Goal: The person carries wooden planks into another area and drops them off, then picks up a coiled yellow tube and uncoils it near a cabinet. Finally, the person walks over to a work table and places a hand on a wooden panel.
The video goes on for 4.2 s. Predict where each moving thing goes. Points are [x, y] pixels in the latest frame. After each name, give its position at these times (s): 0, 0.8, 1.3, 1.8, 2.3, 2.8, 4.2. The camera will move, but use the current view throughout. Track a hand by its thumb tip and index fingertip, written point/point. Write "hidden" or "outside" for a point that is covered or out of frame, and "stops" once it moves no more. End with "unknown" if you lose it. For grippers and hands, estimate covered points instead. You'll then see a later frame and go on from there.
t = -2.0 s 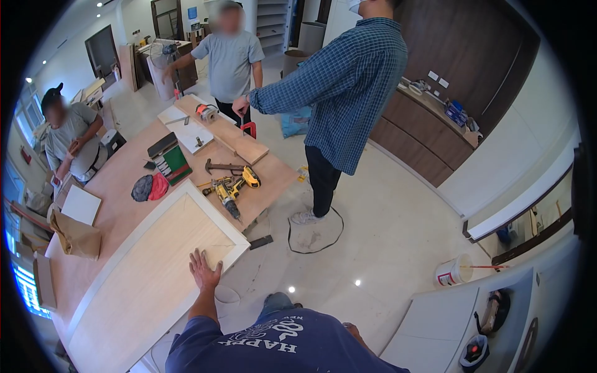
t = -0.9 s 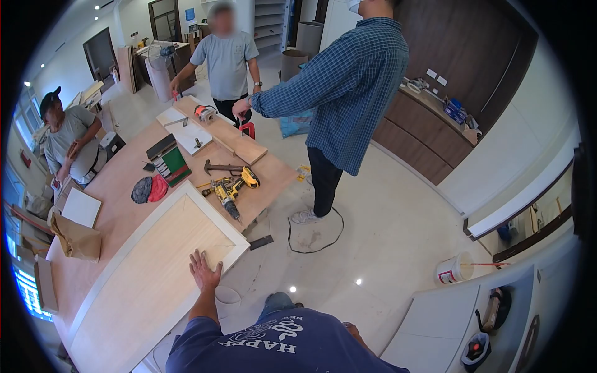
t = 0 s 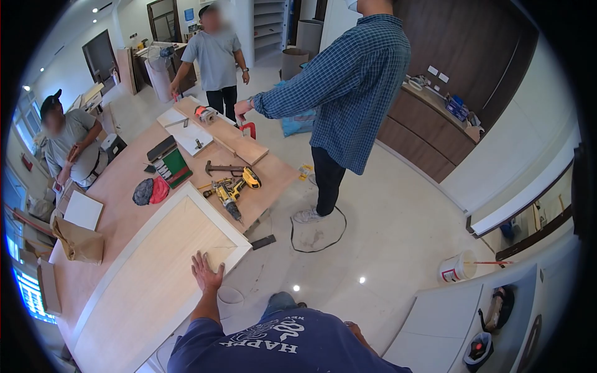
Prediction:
right hand: [339, 325]/[343, 323] [350, 306]/[344, 302] [344, 356]/[346, 352] [344, 346]/[346, 343] [344, 341]/[344, 339] [364, 305]/[362, 304] [342, 328]/[344, 328]

